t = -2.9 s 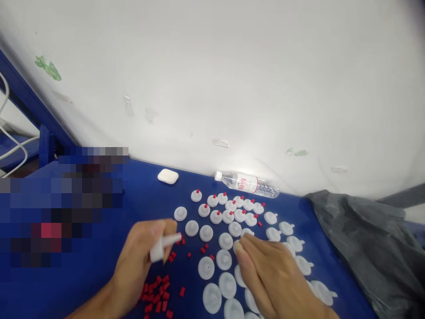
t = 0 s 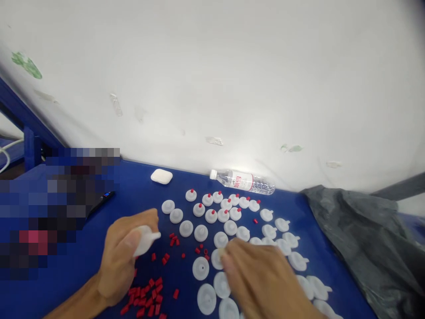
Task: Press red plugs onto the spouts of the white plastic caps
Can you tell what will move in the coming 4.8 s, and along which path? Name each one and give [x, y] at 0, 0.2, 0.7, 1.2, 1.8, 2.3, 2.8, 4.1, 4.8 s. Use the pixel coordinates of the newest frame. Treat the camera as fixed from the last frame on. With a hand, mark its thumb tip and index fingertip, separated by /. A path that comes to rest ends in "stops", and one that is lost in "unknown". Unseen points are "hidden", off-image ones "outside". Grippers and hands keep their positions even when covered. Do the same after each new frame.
white spouted cap: [143, 239] [148, 232] [204, 259] [251, 215] stops
white spouted cap: [254, 206] [254, 206] [254, 206] [254, 206] [254, 204] [208, 265] [151, 255] [258, 202] [258, 202]
white spouted cap: [244, 202] [244, 202] [244, 202] [244, 202] [244, 202] [244, 202] [244, 202] [244, 202] [220, 233]
left hand: [143, 229]/[148, 260] [146, 224]/[156, 237] [194, 275]/[199, 244] [173, 242]/[189, 243] [173, 242]/[189, 241] [198, 290]/[201, 247] [159, 250]/[164, 264] [178, 239]/[192, 232] [197, 277]/[198, 239]
right hand: [214, 261]/[217, 277] [187, 287]/[201, 267] [216, 251]/[221, 263] [257, 208]/[262, 218] [260, 198]/[266, 209] [223, 262]/[229, 279] [227, 240]/[230, 258] [260, 191]/[264, 200] unknown

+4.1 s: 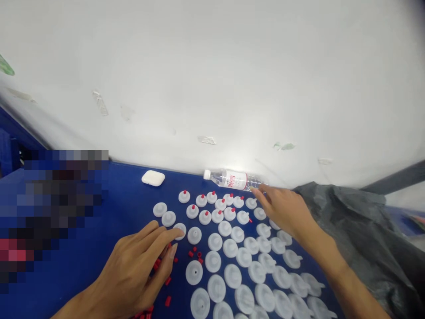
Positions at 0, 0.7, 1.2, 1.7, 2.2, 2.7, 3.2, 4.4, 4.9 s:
white spouted cap: [238, 202] [212, 237] [185, 274] [146, 267] [170, 251] [222, 216] [241, 204] stops
white spouted cap: [230, 214] [230, 214] [230, 214] [230, 214] [230, 214] [230, 214] [230, 214] [185, 270] [174, 274]
left hand: [168, 245]/[183, 237] [187, 284]/[189, 244] [189, 276]/[192, 261] [144, 244]/[149, 271] [176, 252]/[176, 240] [171, 277]/[183, 243] [166, 260]/[182, 249] [184, 269]/[188, 259] unknown

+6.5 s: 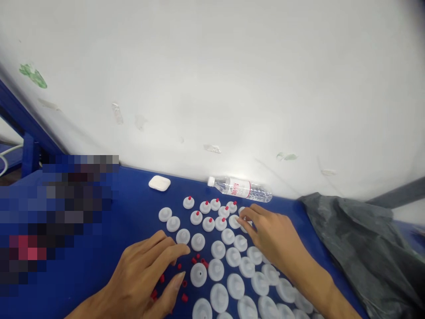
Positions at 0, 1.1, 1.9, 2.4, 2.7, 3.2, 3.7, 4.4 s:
white spouted cap: [220, 223] [190, 271] [138, 254] [190, 273] [222, 217] [218, 224] stops
white spouted cap: [224, 212] [224, 212] [224, 212] [224, 212] [224, 212] [224, 213] [207, 256] hidden
left hand: [173, 269]/[188, 256] [189, 274]/[196, 255] [141, 240]/[145, 272] [191, 276]/[194, 256] [176, 262]/[187, 242] [174, 257]/[188, 245] [191, 280]/[191, 249] unknown
right hand: [241, 217]/[244, 220] [204, 279]/[199, 279] [224, 269]/[211, 260] [206, 274]/[202, 272] [230, 221]/[229, 223] [230, 219]/[224, 207] [222, 254]/[208, 249] [225, 263]/[213, 259]

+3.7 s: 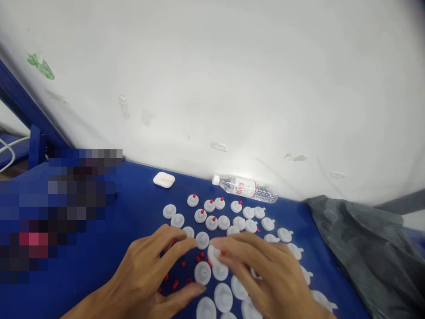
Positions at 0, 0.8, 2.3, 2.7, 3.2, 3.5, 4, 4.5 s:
white spouted cap: [215, 255] hidden [229, 214] stops
white spouted cap: [236, 206] [236, 206] hidden [235, 201] [188, 266] [174, 287] [168, 243] [232, 202]
right hand: [229, 254]/[215, 248] [233, 263]/[219, 258] [234, 203]/[233, 203] [242, 200]/[239, 202] [199, 255]/[203, 265] [194, 275]/[198, 272] [198, 262]/[193, 238] [239, 203]/[234, 203]

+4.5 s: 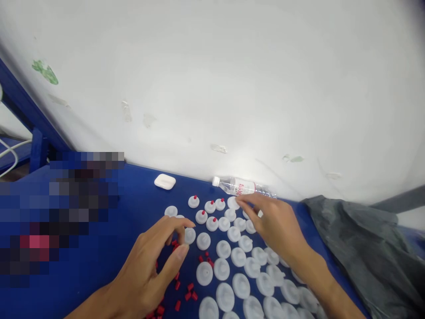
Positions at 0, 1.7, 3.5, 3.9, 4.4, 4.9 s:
white spouted cap: [220, 204] [166, 253] [219, 207] stops
white spouted cap: [210, 206] [210, 206] [205, 225] [186, 264] [181, 269] [185, 265]
left hand: [185, 243]/[192, 229] [163, 226]/[158, 266] unknown
right hand: [240, 204]/[235, 204] [235, 235]/[227, 239] [212, 230]/[204, 219] [208, 257]/[198, 267] [204, 263]/[194, 271] [208, 253]/[202, 268]

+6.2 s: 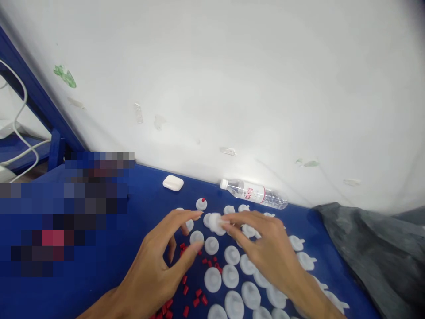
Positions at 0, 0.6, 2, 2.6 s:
white spouted cap: [216, 222] hidden [219, 213] hidden
white spouted cap: [208, 220] [209, 221] [179, 230] [206, 219]
left hand: [199, 240]/[198, 217] [189, 227]/[194, 225] [188, 230]/[182, 240] [188, 232]/[194, 214]
right hand: [222, 224]/[219, 223] [213, 221]/[210, 219] [202, 263]/[198, 260] [208, 219]/[204, 218]

